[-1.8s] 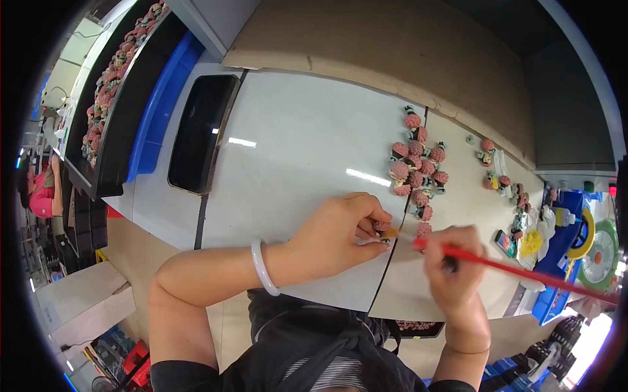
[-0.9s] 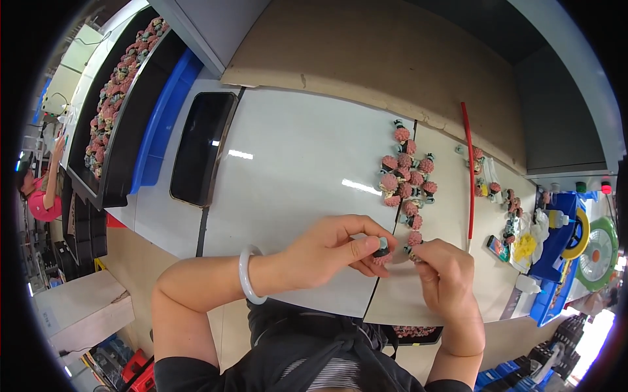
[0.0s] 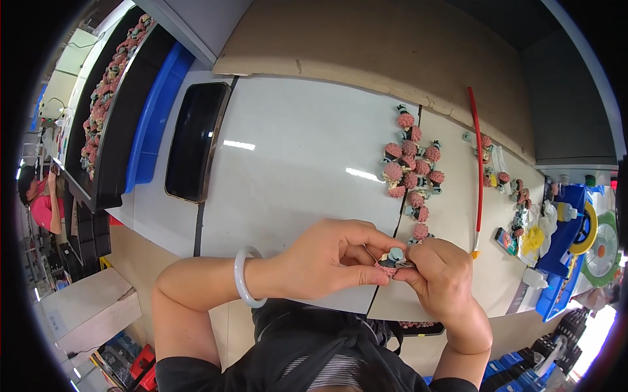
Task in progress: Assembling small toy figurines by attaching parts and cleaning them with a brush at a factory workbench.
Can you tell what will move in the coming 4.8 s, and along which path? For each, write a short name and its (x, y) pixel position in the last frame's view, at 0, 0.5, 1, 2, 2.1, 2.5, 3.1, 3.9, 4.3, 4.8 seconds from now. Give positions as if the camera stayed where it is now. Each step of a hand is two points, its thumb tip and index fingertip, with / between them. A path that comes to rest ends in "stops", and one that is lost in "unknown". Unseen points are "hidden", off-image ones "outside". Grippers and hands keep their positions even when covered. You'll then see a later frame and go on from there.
small black craft knife: (406, 265) (406, 271) (405, 272) (407, 274) (406, 274) (406, 275) (414, 274) (408, 277) (407, 274) (406, 271)
right hand: (389, 273)/(413, 265) (386, 280)/(412, 270) (385, 280)/(411, 272) (388, 281)/(418, 271) (385, 284)/(414, 272) (385, 285)/(413, 275) (391, 284)/(425, 275) (386, 282)/(418, 274) (387, 282)/(422, 276) (386, 276)/(418, 270)

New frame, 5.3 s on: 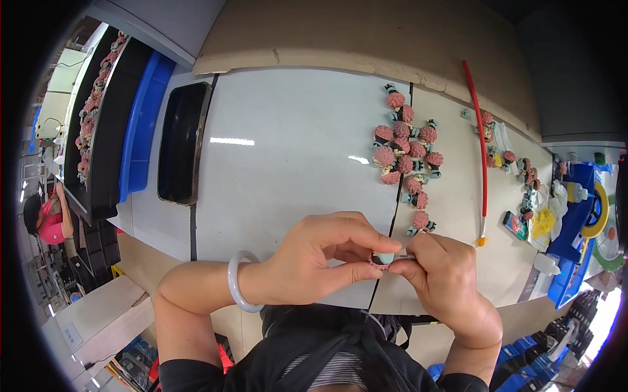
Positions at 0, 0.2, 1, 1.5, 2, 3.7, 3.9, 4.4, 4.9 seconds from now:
red paintbrush: (483, 151) (483, 151) (483, 151) (481, 151) (551, 255) (462, 146) stops
small black craft knife: (405, 257) (422, 262) (403, 269) (492, 208) (520, 260) (399, 264) (399, 264) (397, 263) (408, 265)
left hand: (372, 279)/(395, 249) (377, 277)/(395, 238) (378, 297)/(398, 249) (378, 281)/(385, 243) (380, 275)/(378, 243) (384, 290)/(381, 248) (385, 289)/(380, 246) (384, 289)/(380, 248) (382, 290)/(391, 245)
right hand: (384, 267)/(419, 259) (391, 271)/(424, 258) (379, 280)/(410, 267) (487, 206)/(495, 201) (492, 240)/(500, 238) (385, 269)/(410, 266) (386, 268)/(411, 265) (385, 269)/(408, 264) (385, 275)/(420, 263)

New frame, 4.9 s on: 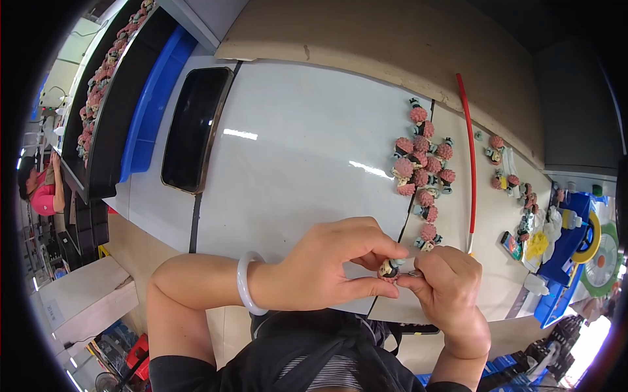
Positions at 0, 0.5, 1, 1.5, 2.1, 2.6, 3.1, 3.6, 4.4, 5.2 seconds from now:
small black craft knife: (413, 273) (405, 275) (435, 266) (438, 275) (432, 272) (432, 271) (437, 273) (439, 274) (439, 273) (406, 273)
left hand: (389, 295)/(403, 253) (386, 297)/(399, 256) (383, 287)/(398, 253) (379, 274)/(395, 261) (377, 269)/(390, 268) (375, 270)/(387, 268) (374, 275)/(383, 263) (376, 273)/(384, 263) (376, 273)/(388, 265) (380, 290)/(400, 255)
right hand: (391, 282)/(425, 272) (387, 282)/(419, 276) (415, 272)/(430, 264) (393, 276)/(421, 278) (388, 278)/(414, 274) (385, 274)/(417, 271) (390, 276)/(420, 277) (389, 278)/(420, 279) (390, 277)/(420, 278) (385, 282)/(415, 273)

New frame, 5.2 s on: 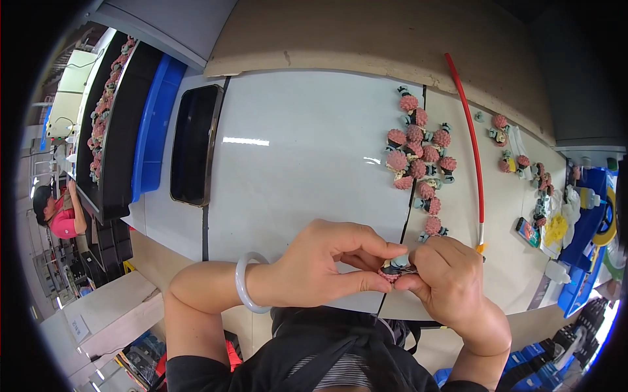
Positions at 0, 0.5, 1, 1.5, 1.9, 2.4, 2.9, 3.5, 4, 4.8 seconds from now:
red paintbrush: (475, 149) (475, 149) (518, 297) (505, 296) (509, 154) (484, 160) stops
small black craft knife: (411, 270) (494, 230) (480, 293) (438, 279) (499, 215) (425, 266) (412, 265) (544, 287) (584, 290) (506, 299)
pink and teal toy figurine: (394, 269) (390, 254) (385, 242) (386, 242) (389, 239) (391, 258) (396, 264) (375, 247) (375, 234) (392, 258)
small piece of yellow tape: hidden hidden hidden hidden hidden hidden hidden hidden (595, 251) (474, 289)
left hand: (382, 290)/(401, 253) (387, 275)/(399, 239) (385, 256)/(377, 233) (384, 257)/(383, 235) (380, 253)/(395, 232) (391, 278)/(408, 242) (392, 292)/(417, 255) (368, 267)/(379, 225) (370, 252)/(379, 215) (381, 276)/(403, 247)
right hand: (389, 281)/(421, 271) (471, 222)/(492, 215) (438, 263)/(461, 262) (410, 257)/(421, 256) (495, 215)/(506, 210) (407, 269)/(429, 262) (393, 279)/(418, 265) (600, 272)/(597, 270) (593, 264)/(595, 262) (468, 291)/(498, 274)

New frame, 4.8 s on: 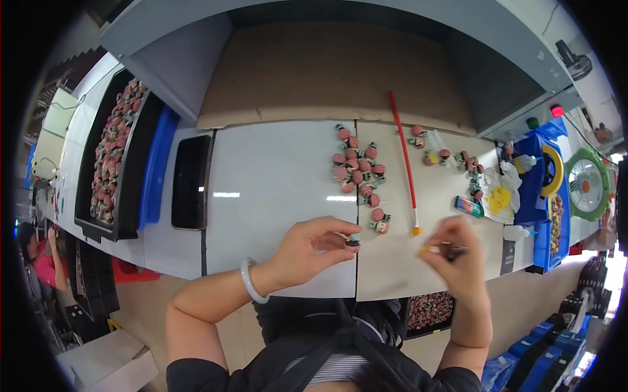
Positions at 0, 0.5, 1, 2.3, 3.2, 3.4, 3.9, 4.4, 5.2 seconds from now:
small black craft knife: (454, 251) (397, 239) (406, 294) (397, 152) (392, 258) (394, 256) (390, 242) (392, 236) (372, 241)
pink and teal toy figurine: (352, 242) (359, 258) hidden hidden hidden hidden hidden hidden hidden
pink and teal toy figurine: (370, 152) (370, 152) (370, 152) (379, 151) (350, 238) (351, 237) (352, 235) (345, 228) (349, 237)
small piece of yellow tape: (424, 251) (396, 270) (364, 291) hidden hidden hidden hidden hidden hidden
left hand: (348, 258)/(358, 231) (356, 274)/(364, 251) (352, 297)/(364, 261) (336, 222)/(339, 216) (343, 241)/(351, 226) (349, 252)/(357, 228) (346, 248)/(355, 228) (339, 235)/(349, 220) (344, 259)/(349, 234)
right hand: (420, 255)/(438, 233) (361, 256)/(384, 238) (368, 299)/(365, 284) (393, 155)/(384, 145) (351, 260)/(364, 244) (352, 262)/(370, 245) (353, 251)/(355, 225) (379, 243)/(380, 229) (356, 253)/(376, 240)

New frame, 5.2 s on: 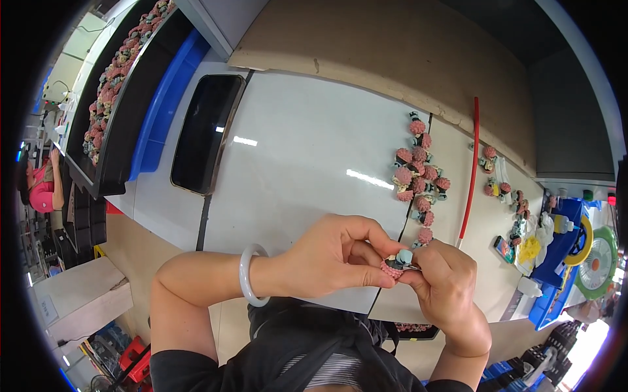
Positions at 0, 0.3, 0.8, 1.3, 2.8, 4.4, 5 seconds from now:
red paintbrush: (474, 174) (474, 174) (474, 174) (474, 174) (474, 174) (474, 174) (484, 280)
small black craft knife: (413, 268) (411, 266) (408, 265) (407, 267) (409, 267) (488, 213) (447, 279)
pink and teal toy figurine: (396, 264) (394, 263) (392, 262) (392, 262) (392, 262) (386, 238) (380, 238)
left hand: (380, 284)/(394, 256) (380, 283)/(392, 256) (382, 283)/(394, 256) (382, 282)/(392, 257) (382, 281)/(395, 255) (379, 253)/(386, 231) (382, 253)/(383, 230)
right hand: (391, 275)/(419, 268) (390, 274)/(417, 269) (392, 272)/(416, 268) (394, 272)/(418, 269) (390, 274)/(418, 270) (469, 212)/(480, 209) (443, 252)/(453, 249)

